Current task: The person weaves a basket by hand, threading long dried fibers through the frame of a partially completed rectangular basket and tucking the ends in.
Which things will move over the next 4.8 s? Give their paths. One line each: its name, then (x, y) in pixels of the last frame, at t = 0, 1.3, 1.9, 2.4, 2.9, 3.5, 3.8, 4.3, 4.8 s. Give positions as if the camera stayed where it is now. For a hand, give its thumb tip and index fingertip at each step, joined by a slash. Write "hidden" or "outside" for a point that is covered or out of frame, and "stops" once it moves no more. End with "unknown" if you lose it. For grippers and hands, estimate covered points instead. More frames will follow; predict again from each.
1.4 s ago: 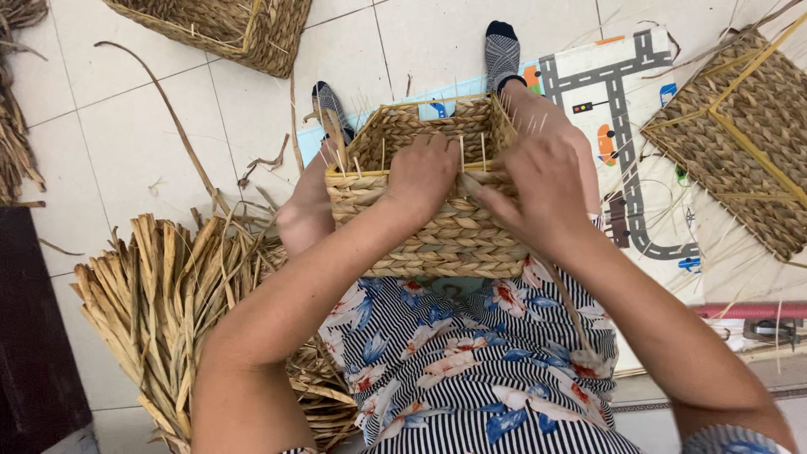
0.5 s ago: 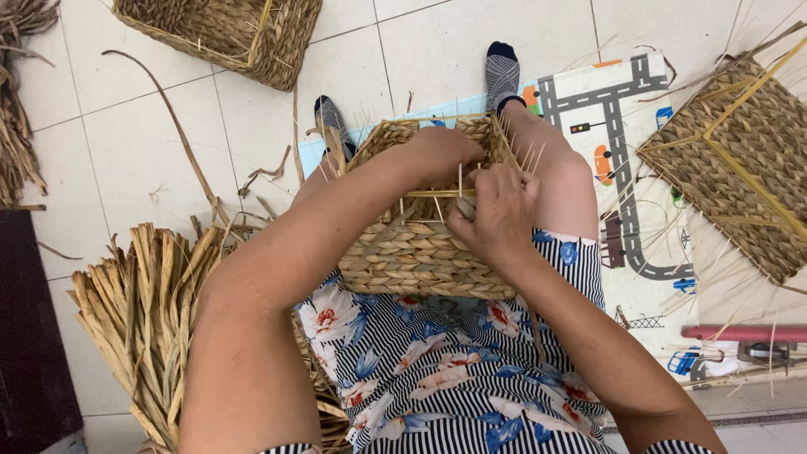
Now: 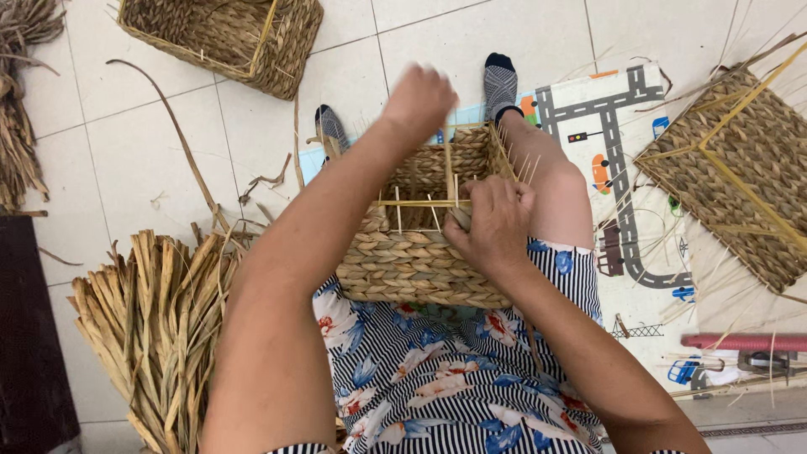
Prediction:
grayish-tan dried fiber strand: (530, 330) (505, 286) (505, 286) (505, 286) (505, 286) (507, 293) (506, 290) (487, 272) (479, 228)
golden dried fiber strand: (448, 158) hidden hidden hidden hidden (533, 291) (527, 284) (480, 224) (578, 363)
left hand: (427, 121)/(430, 106) (486, 144)/(483, 150) (476, 186)/(476, 183) (470, 194)/(478, 193) (470, 191)/(479, 177) (461, 189)/(467, 187) (454, 193)/(462, 190) (454, 199)/(463, 193) (454, 203)/(474, 186)
right hand: (453, 218)/(468, 191) (497, 212)/(508, 195) (492, 203)/(497, 191) (490, 211)/(500, 202) (477, 261)/(471, 252) (507, 353)/(472, 303) (506, 341)/(486, 301) (474, 271)/(483, 249) (488, 237)/(494, 228)

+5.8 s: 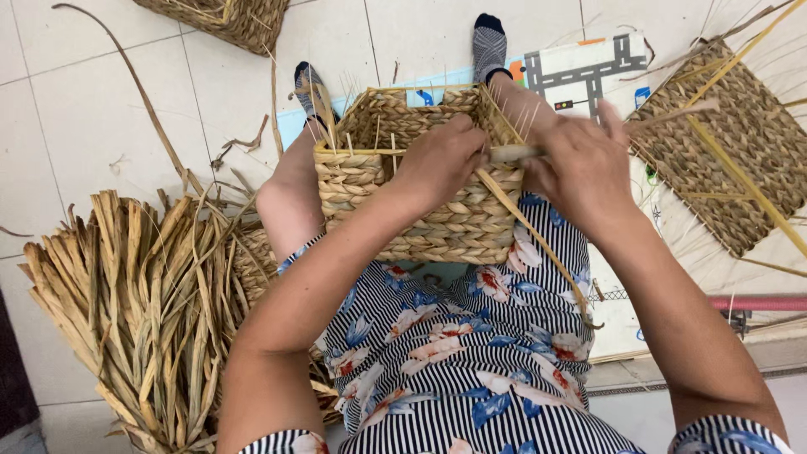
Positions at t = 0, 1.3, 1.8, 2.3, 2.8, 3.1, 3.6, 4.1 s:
grayish-tan dried fiber strand: (593, 136) (620, 182) (623, 232) (537, 204) (532, 199) (518, 190) (578, 131) (531, 165)
golden dried fiber strand: (536, 237) (539, 101) (592, 99) (534, 145) (536, 156) (559, 159) (560, 164) (564, 186)
left hand: (484, 158)/(474, 156) (493, 147)/(485, 143) (491, 155)/(490, 147) (501, 145)/(494, 143) (498, 145)/(490, 146) (500, 149)/(501, 138) (507, 156)/(495, 157) (501, 155)/(503, 144)
right hand: (533, 167)/(546, 125) (530, 150)/(525, 101) (503, 163)/(507, 157) (531, 147)/(546, 145) (527, 178)/(541, 177) (527, 207)/(532, 185) (526, 182)/(537, 163) (520, 171)/(525, 162)

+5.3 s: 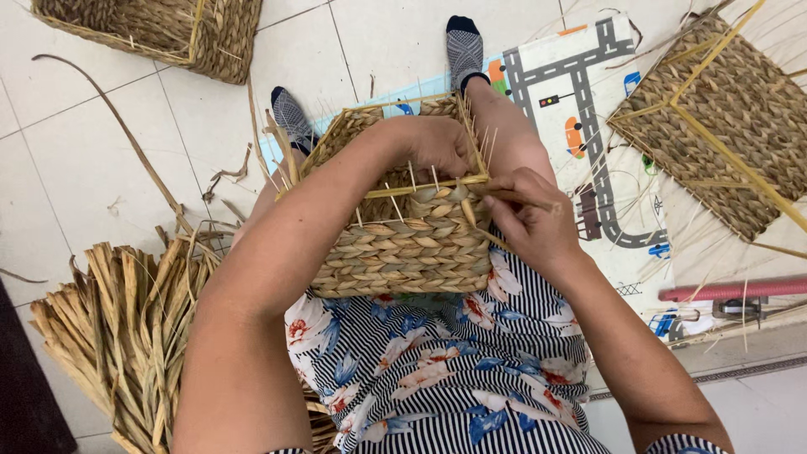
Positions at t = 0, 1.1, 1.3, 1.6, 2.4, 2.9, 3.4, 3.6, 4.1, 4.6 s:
partly woven rectangular basket with yellow rim: (391, 208) (393, 207) (392, 205) (391, 206) (391, 198) (378, 204) (426, 229) (430, 221) (427, 181) (395, 216)
grayish-tan dried fiber strand: (523, 199) (499, 166) (501, 174) (493, 169) (576, 146) (494, 188) (499, 388) hidden hidden hidden
golden dried fiber strand: (485, 231) (485, 231) (485, 231) (485, 231) (485, 231) (544, 199) outside (310, 427) (305, 316) (305, 307)
left hand: (459, 177)/(461, 184) (457, 170)/(476, 165) (472, 174)/(473, 175) (475, 174)/(465, 176) (510, 155)/(516, 149) (487, 189)/(491, 177) (364, 362)/(374, 345) (307, 330)/(310, 315) (270, 272)/(271, 263) (277, 271)/(270, 267)
right hand: (488, 199)/(486, 188) (504, 175)/(498, 161) (502, 187)/(509, 179) (499, 177)/(505, 174) (564, 196)/(585, 188) (547, 188)/(542, 166) (579, 67)/(562, 75) (577, 55)/(560, 64) (556, 82)/(580, 50) (341, 254)/(331, 247)

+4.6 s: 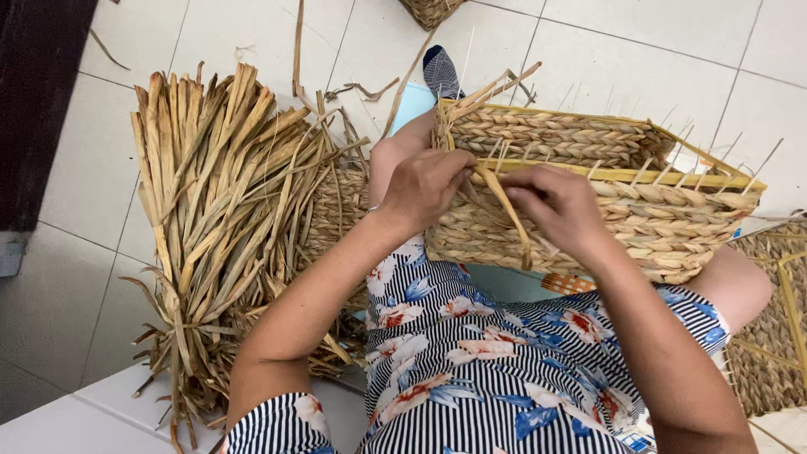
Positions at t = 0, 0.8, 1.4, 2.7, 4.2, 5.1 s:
golden dried fiber strand: (508, 208) (455, 200) stops
thin brown dried fiber strand: hidden hidden hidden (456, 213) (362, 305) (368, 309)
left hand: (467, 171)/(466, 164) (401, 191)/(399, 170) (322, 240)/(326, 236) (346, 195)/(350, 196) (281, 266)/(282, 264) (321, 284)/(321, 283)
right hand: (512, 194)/(506, 184) (560, 222)/(547, 201) (573, 208)/(573, 206) (607, 215)/(611, 224) (471, 322)/(463, 290) (456, 322)/(448, 293)

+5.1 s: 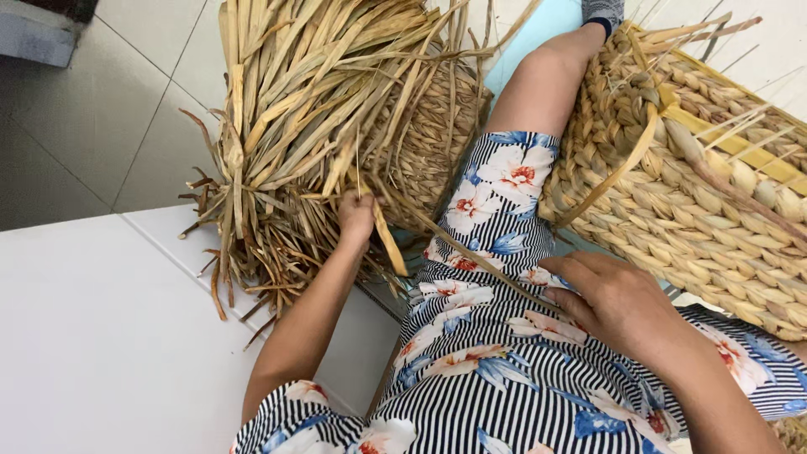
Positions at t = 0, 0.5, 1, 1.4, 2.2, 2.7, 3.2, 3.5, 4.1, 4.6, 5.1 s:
thin brown dried fiber strand: (467, 255) (688, 318) stops
wide golden dried fiber strand: (385, 233) (542, 217) (539, 288) (639, 207) (709, 275) (727, 294) (726, 302) (705, 335) (727, 379) (801, 445) (743, 277)
left hand: (373, 198)/(372, 196) (498, 321)/(511, 306) (492, 284)/(502, 293) (308, 76)/(326, 83) (563, 234)/(568, 212) (594, 259)/(600, 237) (592, 207)/(594, 202) (572, 201)/(568, 197) (545, 236)/(538, 228) (539, 239)/(533, 228) (632, 259)/(671, 167)
right hand: (544, 296)/(543, 263) (544, 281)/(536, 252) (570, 280)/(575, 254) (737, 285)/(752, 271) outside outside (770, 350)/(786, 347) (622, 304)/(643, 281) (600, 304)/(617, 295) (679, 331)/(683, 333) outside/(797, 355)

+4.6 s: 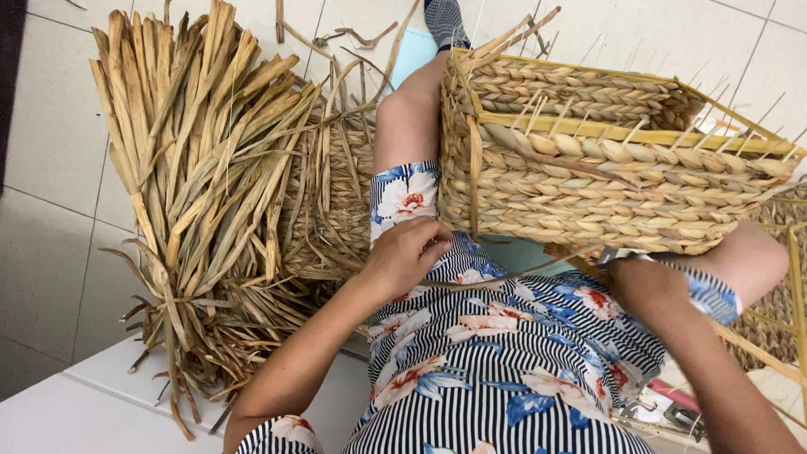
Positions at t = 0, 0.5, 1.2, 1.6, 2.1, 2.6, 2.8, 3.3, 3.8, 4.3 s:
golden dried fiber strand: (474, 174) (474, 174) (474, 174) (474, 174) (480, 169) (484, 167) (478, 169) (478, 172) (477, 173) (470, 153)
thin brown dried fiber strand: (479, 285) (479, 285) (479, 285) (456, 330) (476, 305) stops
wide golden dried fiber strand: (738, 343) (632, 217) (676, 280) (565, 195) (626, 224) (658, 246) (493, 127) (490, 123) (483, 125) (589, 192)
left hand: (450, 248)/(444, 239) (506, 246)/(506, 161) (521, 231)/(521, 220) (400, 313)/(392, 312) (477, 123)/(474, 115) (472, 130)/(469, 123) (467, 131)/(462, 128) (466, 127)/(458, 126) (461, 127)/(457, 119) (469, 124)/(470, 122)
right hand: (612, 280)/(617, 279) (709, 274)/(695, 268) (540, 258)/(542, 222) (568, 208)/(571, 189) (507, 145)/(505, 127) (507, 166)/(493, 136) (494, 151)/(492, 135) (498, 156)/(488, 136) (495, 146)/(501, 140) (455, 207)/(440, 193)

